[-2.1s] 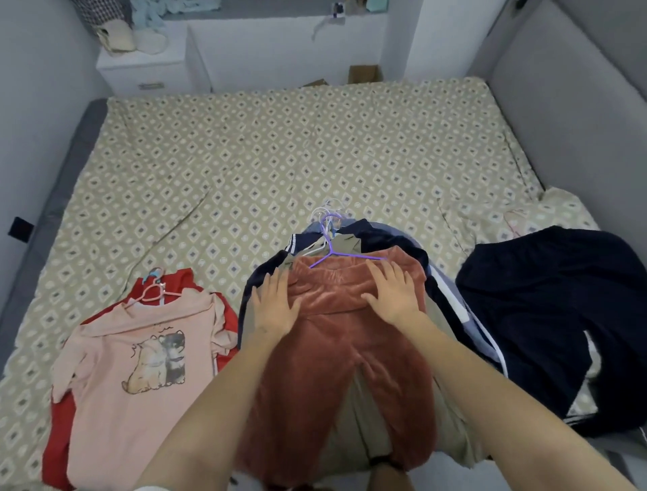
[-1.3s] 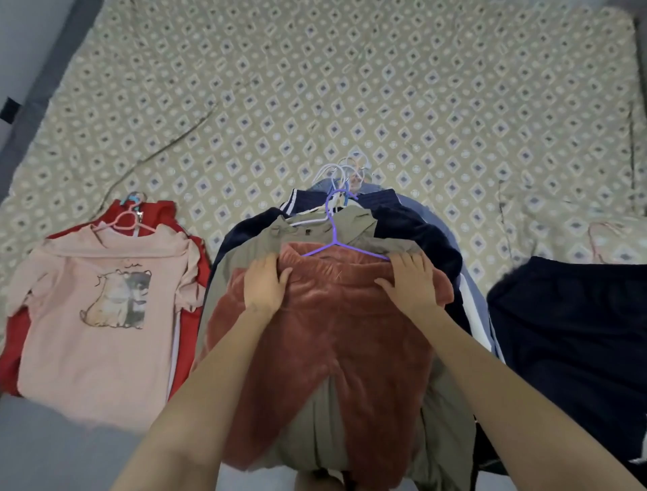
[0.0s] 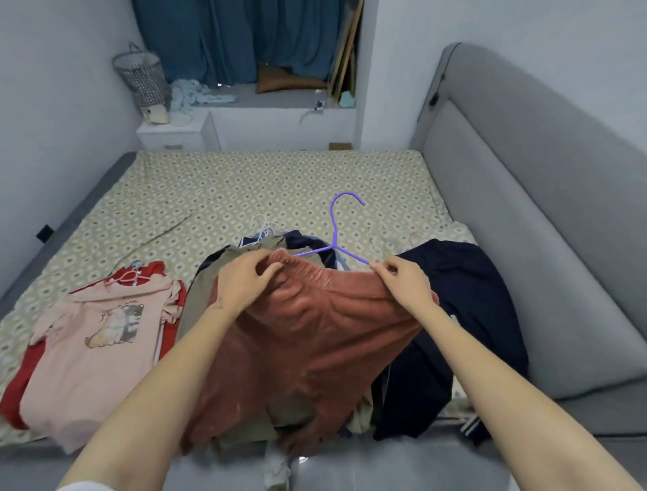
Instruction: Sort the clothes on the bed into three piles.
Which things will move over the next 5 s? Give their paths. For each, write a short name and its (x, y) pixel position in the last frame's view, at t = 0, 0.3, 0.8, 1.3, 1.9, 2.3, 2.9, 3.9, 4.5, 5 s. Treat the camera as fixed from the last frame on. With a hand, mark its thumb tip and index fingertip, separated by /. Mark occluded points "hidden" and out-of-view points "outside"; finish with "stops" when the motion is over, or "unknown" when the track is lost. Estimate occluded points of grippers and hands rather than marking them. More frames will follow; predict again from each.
rust-red velvet pants on purple hanger: (313, 349) (363, 380) (421, 380) (500, 359) (554, 335) (512, 305) (445, 299) (441, 312) stops
left hand: (279, 262)/(276, 257) (331, 285)/(324, 276) (390, 280)/(378, 277) (465, 274)/(451, 272) (508, 262)/(497, 264) (465, 240)/(458, 245) (396, 246)/(393, 248) (396, 246)/(386, 237) (363, 287)/(347, 265) (287, 288)/(266, 265)
right hand: (372, 263)/(385, 278) (431, 288)/(443, 306) (500, 286)/(510, 303) (561, 273)/(574, 290) (590, 247)/(602, 259) (540, 226)/(552, 237) (451, 226)/(460, 232) (428, 242)/(432, 228) (413, 269)/(413, 241) (345, 271)/(345, 239)

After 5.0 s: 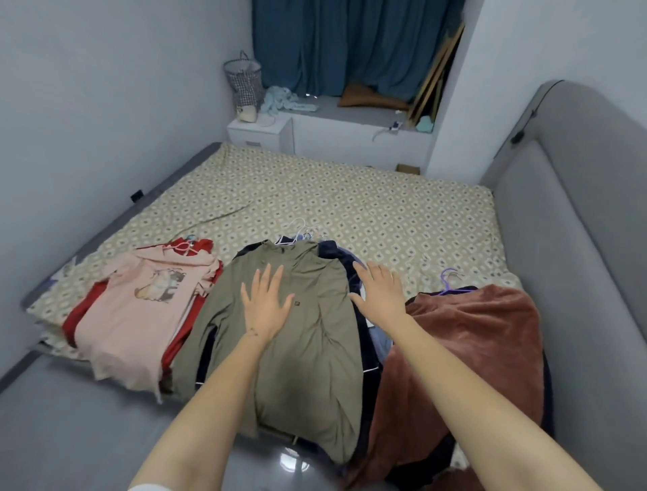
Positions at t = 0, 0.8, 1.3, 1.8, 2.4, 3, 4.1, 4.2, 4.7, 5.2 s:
olive zip jacket on white hanger: (288, 339) (288, 339) (288, 339) (288, 339) (275, 323) (249, 331) (48, 390) (20, 387) outside outside
left hand: (291, 291)/(278, 265) (238, 263)/(231, 241) (258, 258)/(254, 243) (258, 256)/(256, 249) (257, 248)/(255, 254) (221, 252)/(219, 261) outside outside outside outside
right hand: (349, 291)/(358, 259) (295, 266)/(308, 245) (299, 259)/(310, 243) (299, 258)/(312, 247) (303, 253)/(306, 260) (278, 255)/(291, 270) (88, 288)/(106, 303) (63, 287)/(84, 304) outside (29, 243)/(26, 256)

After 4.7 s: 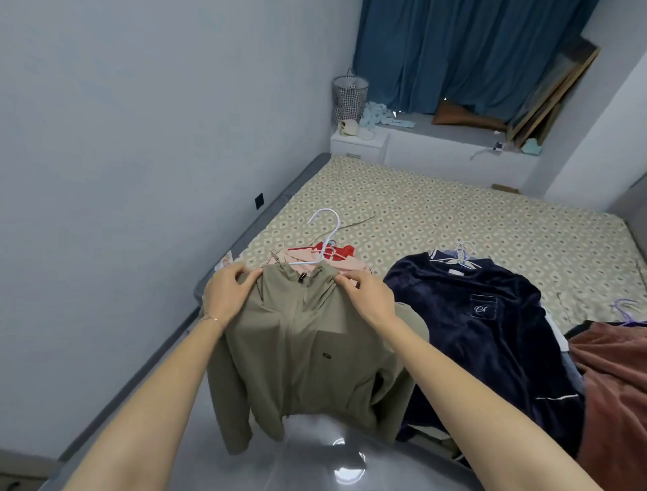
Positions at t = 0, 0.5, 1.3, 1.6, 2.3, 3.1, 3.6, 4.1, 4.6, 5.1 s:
olive zip jacket on white hanger: (308, 352) (297, 308) (298, 260) (302, 264) (307, 293) stops
left hand: (260, 268)/(245, 287) (261, 234)/(249, 248) (277, 200)/(267, 209) (286, 213)/(281, 220) (297, 247)/(294, 247) (326, 232)/(325, 221) (375, 243)/(374, 227) (430, 271)/(425, 250) (449, 277)/(444, 256) (442, 269)/(434, 253)
right hand: (338, 275)/(336, 276) (325, 242)/(323, 253) (322, 207)/(321, 217) (329, 218)/(330, 224) (339, 251)/(339, 252) (358, 241)/(368, 230) (416, 258)/(432, 243) (484, 295)/(503, 278) (510, 300)/(530, 283) (498, 276)/(509, 263)

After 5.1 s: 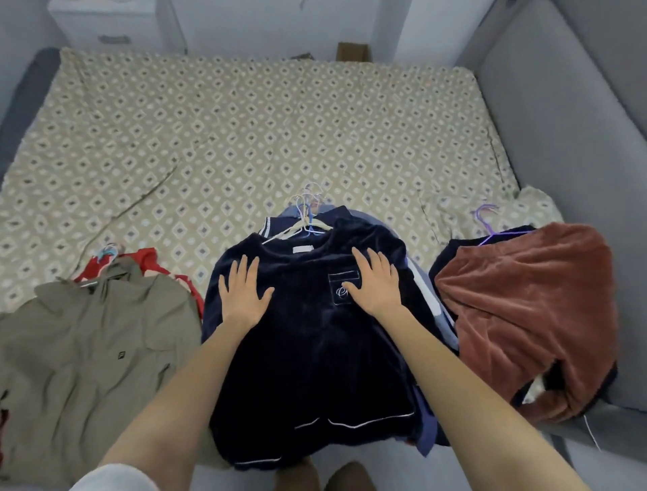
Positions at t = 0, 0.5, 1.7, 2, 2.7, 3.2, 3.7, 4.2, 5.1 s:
navy velvet top on cream hanger: (318, 344) (318, 344) (325, 360) (332, 411) outside outside outside outside outside
left hand: (270, 286)/(253, 258) (264, 261)/(245, 244) (244, 288)/(237, 285) (228, 338)/(226, 333) outside outside outside outside outside
right hand: (346, 279)/(357, 246) (337, 253)/(345, 228) (348, 241)/(358, 243) (369, 286)/(377, 286) outside/(454, 476) outside outside outside outside

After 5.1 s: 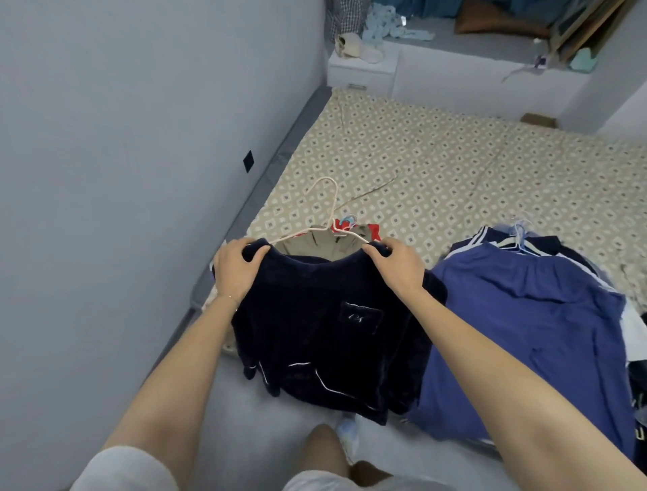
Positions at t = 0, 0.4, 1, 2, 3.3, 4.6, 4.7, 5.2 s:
navy velvet top on cream hanger: (323, 329) (326, 299) (326, 297) (318, 305) stops
left hand: (265, 244)/(262, 244) (293, 217)/(287, 224) (310, 217)/(304, 223) (376, 230)/(371, 212) (517, 279)/(504, 255) (480, 262)/(474, 261) (483, 262)/(477, 262) (506, 264)/(504, 269)
right hand: (365, 243)/(377, 255) (369, 221)/(376, 230) (366, 221)/(373, 229) (415, 242)/(432, 225) (612, 306)/(630, 287) (546, 274)/(547, 261) (547, 274)/(548, 260) (572, 270)/(574, 274)

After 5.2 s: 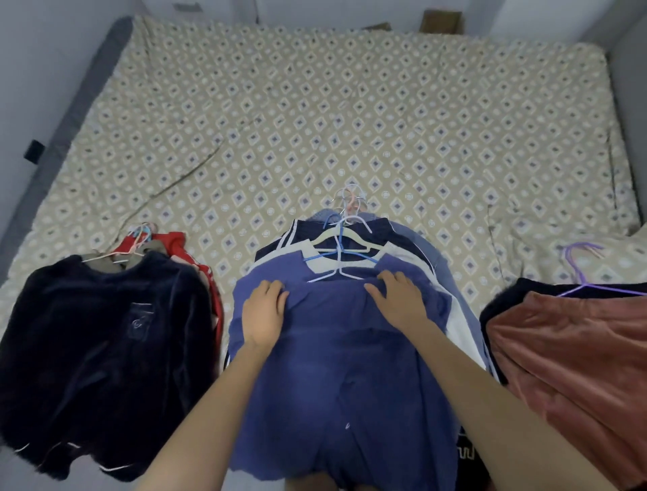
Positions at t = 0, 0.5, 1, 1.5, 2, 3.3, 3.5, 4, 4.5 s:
blue pants on white hanger: (342, 375) (334, 414) outside outside outside outside outside (600, 410) (579, 400)
left hand: (281, 292)/(280, 299) (261, 349)/(257, 350) outside/(169, 482) outside outside outside outside (570, 309)/(563, 313) (557, 330)/(546, 304)
right hand: (369, 284)/(381, 283) (369, 333)/(392, 350) outside outside outside outside outside outside outside

